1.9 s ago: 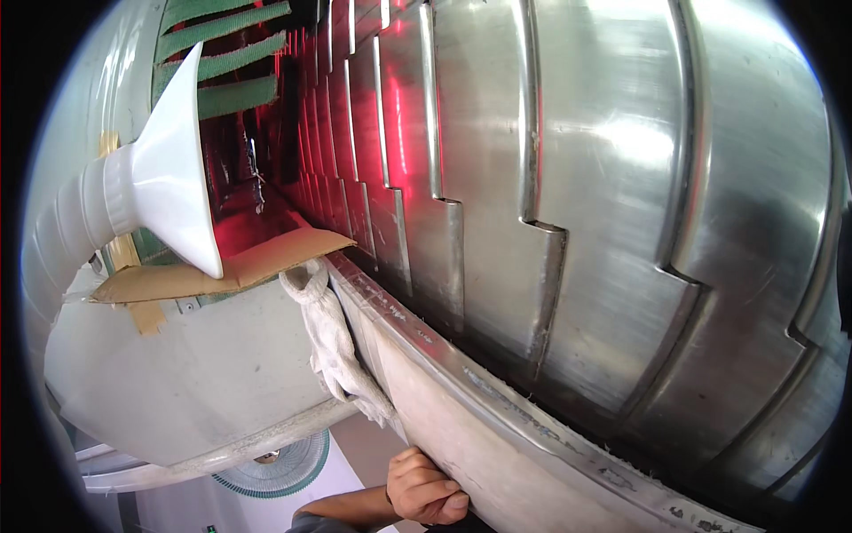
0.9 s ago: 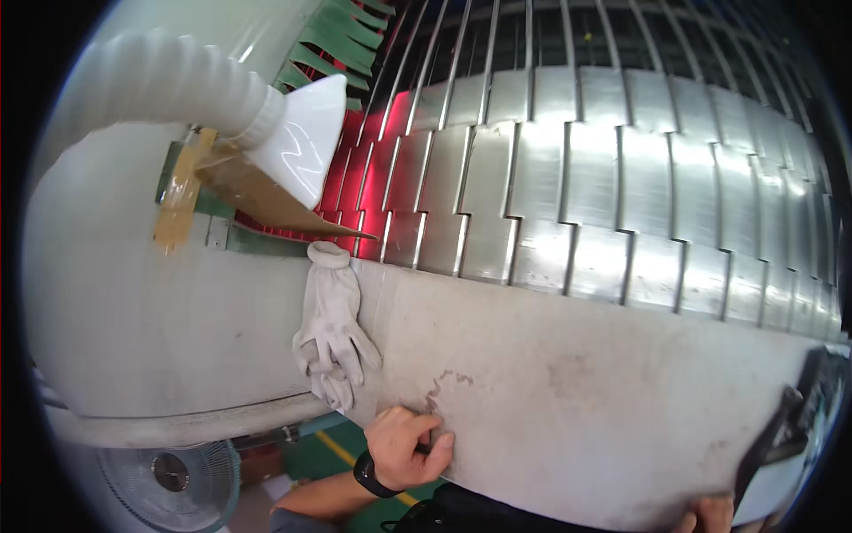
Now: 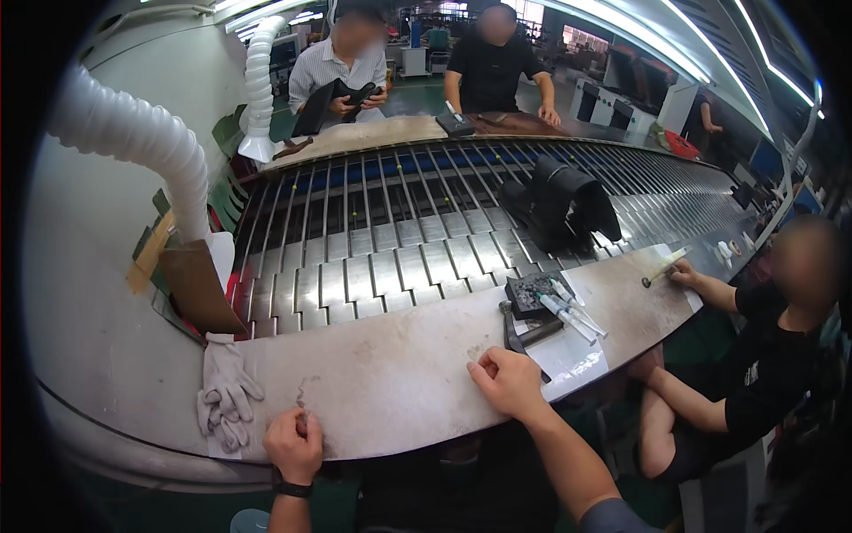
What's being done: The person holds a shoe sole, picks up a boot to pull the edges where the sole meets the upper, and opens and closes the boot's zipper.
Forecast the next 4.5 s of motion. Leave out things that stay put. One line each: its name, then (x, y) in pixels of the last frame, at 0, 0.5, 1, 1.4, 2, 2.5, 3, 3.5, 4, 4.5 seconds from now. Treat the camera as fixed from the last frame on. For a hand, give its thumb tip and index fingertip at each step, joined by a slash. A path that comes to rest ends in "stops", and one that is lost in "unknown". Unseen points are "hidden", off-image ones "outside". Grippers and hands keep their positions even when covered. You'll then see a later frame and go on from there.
right hand: (472, 364)/(483, 364) (465, 354)/(473, 358) (462, 354)/(470, 356) (461, 353)/(469, 356) (462, 353)/(470, 355) (458, 354)/(467, 355) stops

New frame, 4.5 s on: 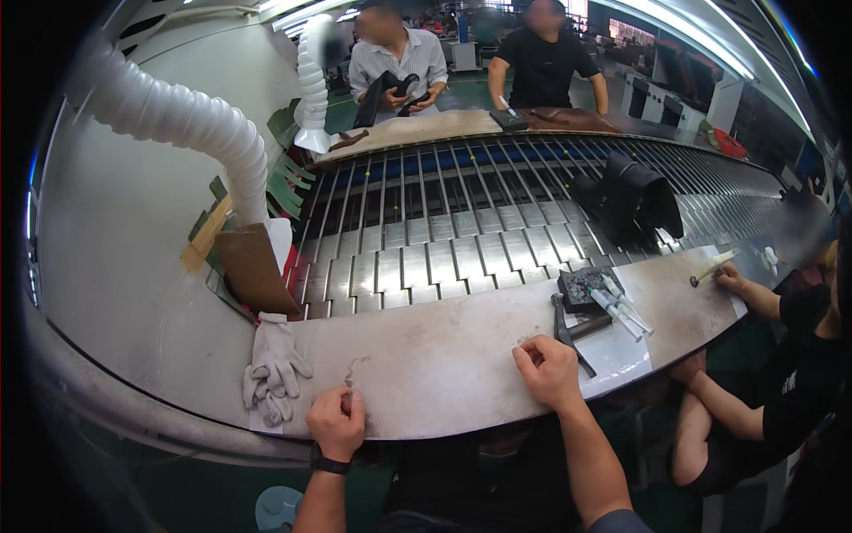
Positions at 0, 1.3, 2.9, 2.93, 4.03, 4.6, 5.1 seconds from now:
left hand: (356, 394)/(348, 390) (350, 391)/(342, 387) (337, 388)/(325, 388) (337, 388)/(325, 388) (330, 391)/(317, 390) (329, 392)/(324, 391) (330, 403)/(327, 404)
right hand: (516, 347)/(524, 350) (506, 345)/(515, 348) (497, 343)/(507, 346) (497, 344)/(507, 347) (494, 345)/(505, 349) outside outside

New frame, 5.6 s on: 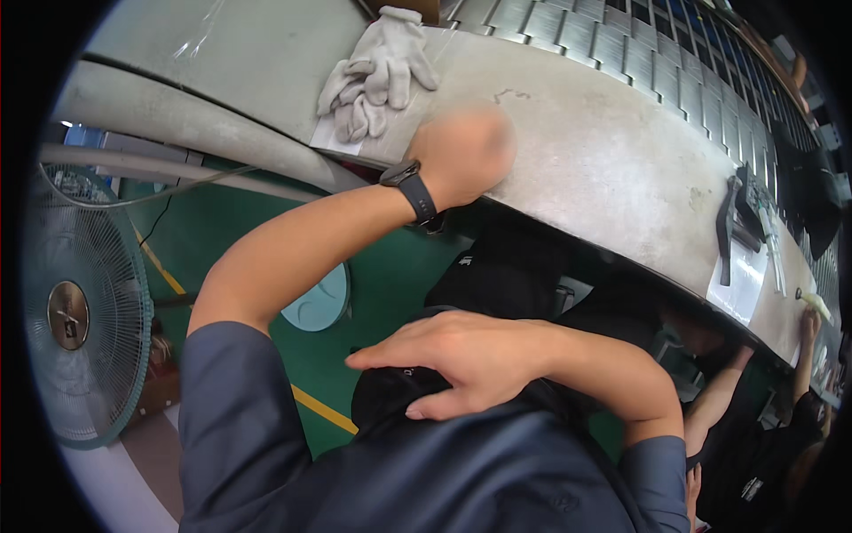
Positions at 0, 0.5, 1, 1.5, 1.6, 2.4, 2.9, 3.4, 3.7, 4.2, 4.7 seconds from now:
left hand: (506, 139)/(499, 132) (505, 139)/(499, 129) (499, 146)/(494, 135) (488, 149)/(482, 138) (484, 150)/(479, 140) (475, 141)/(469, 135) (476, 140)/(467, 130) (460, 128)/(452, 127) (473, 129)/(464, 125) (476, 133)/(462, 125) (466, 129)/(455, 123)
right hand: (416, 410)/(357, 359) (383, 415)/(383, 367) (328, 443)/(334, 432) (329, 407)/(327, 396) (333, 407)/(332, 396) (349, 350)/(353, 336) (462, 290)/(465, 279) (664, 174)/(672, 177) (663, 176)/(671, 179) (659, 175)/(670, 175) (655, 178)/(667, 179)

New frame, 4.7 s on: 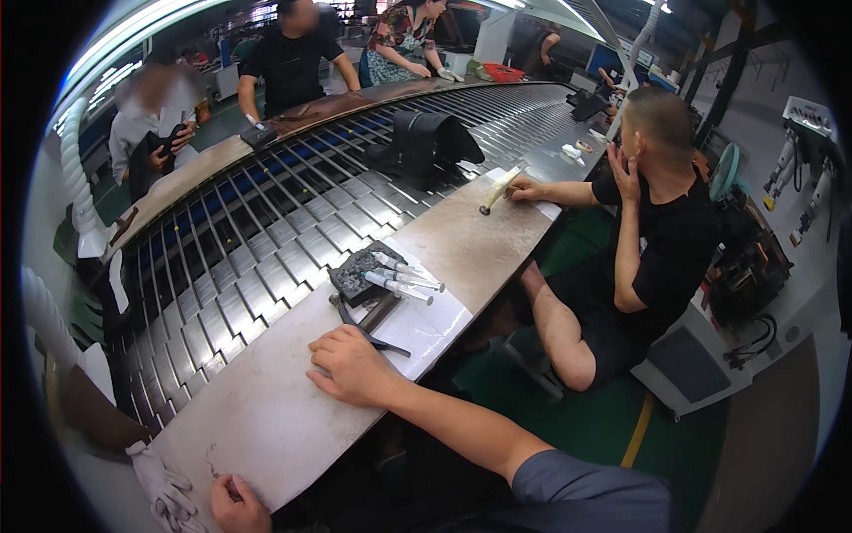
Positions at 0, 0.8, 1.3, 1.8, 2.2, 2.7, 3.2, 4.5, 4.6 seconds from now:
black rubber shoe sole: hidden (119, 386) (119, 386) (119, 386) (119, 386) (119, 386) (119, 386) (120, 383) (134, 371)
left hand: (234, 472)/(228, 473) (234, 479)/(229, 479) (228, 481)/(225, 483) (235, 479)/(228, 481) (233, 481)/(226, 483) (227, 484)/(223, 486) (223, 483)/(220, 485) (142, 397)/(127, 392) (141, 396)/(127, 391)

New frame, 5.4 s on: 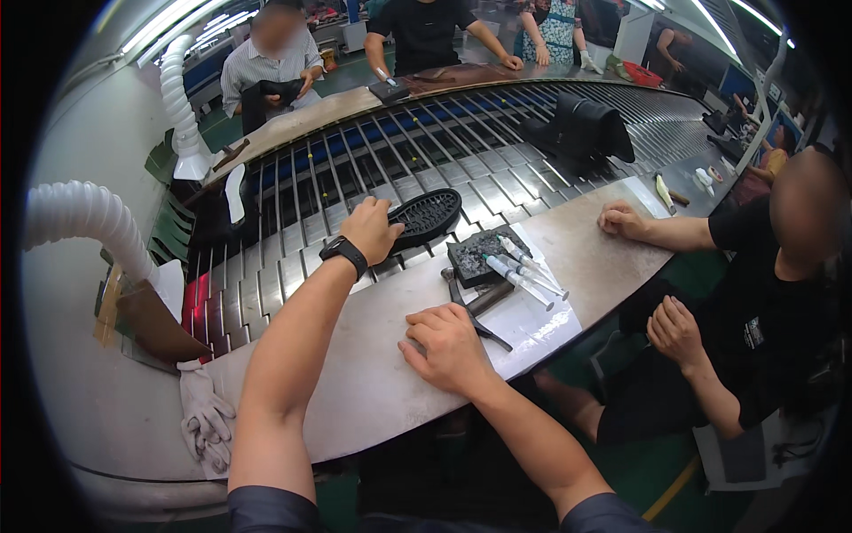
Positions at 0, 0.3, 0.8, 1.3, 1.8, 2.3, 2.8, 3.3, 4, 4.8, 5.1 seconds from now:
black rubber shoe sole: (417, 220) (693, 307) stops
black boot upper with white insole: (224, 208) (224, 208) (234, 202) (232, 196) (237, 181) (371, 104) (576, 198) (594, 224) (583, 217) stops
left hand: (395, 223)/(384, 209) (318, 266)/(305, 254) (272, 237)/(252, 224) (260, 216)/(235, 219) (257, 208)/(229, 197) (344, 145)/(338, 92) (571, 204)/(595, 180) (573, 263)/(593, 224) (323, 318)/(310, 304) (333, 332)/(317, 308) (330, 332)/(315, 308)

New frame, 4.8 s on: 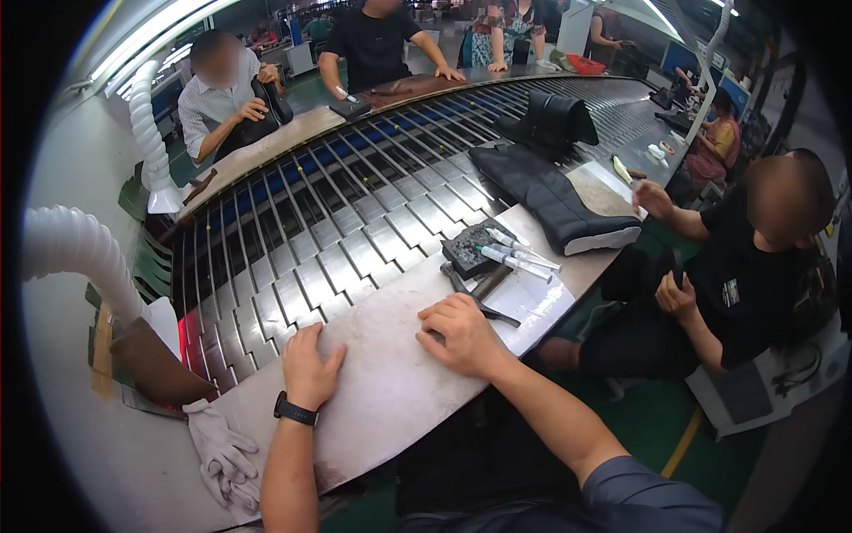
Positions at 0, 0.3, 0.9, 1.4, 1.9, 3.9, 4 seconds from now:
left hand: (341, 344)/(320, 324) (338, 344)/(318, 324) (337, 345)/(316, 324) (331, 345)/(311, 325) (328, 346)/(310, 325) (318, 350)/(302, 328) (318, 351)/(301, 330)
right hand: (423, 333)/(432, 330) (421, 334)/(430, 330) (419, 334)/(428, 330) (416, 334)/(423, 327) (413, 337)/(419, 329) (402, 342)/(408, 334) (400, 344)/(407, 334)

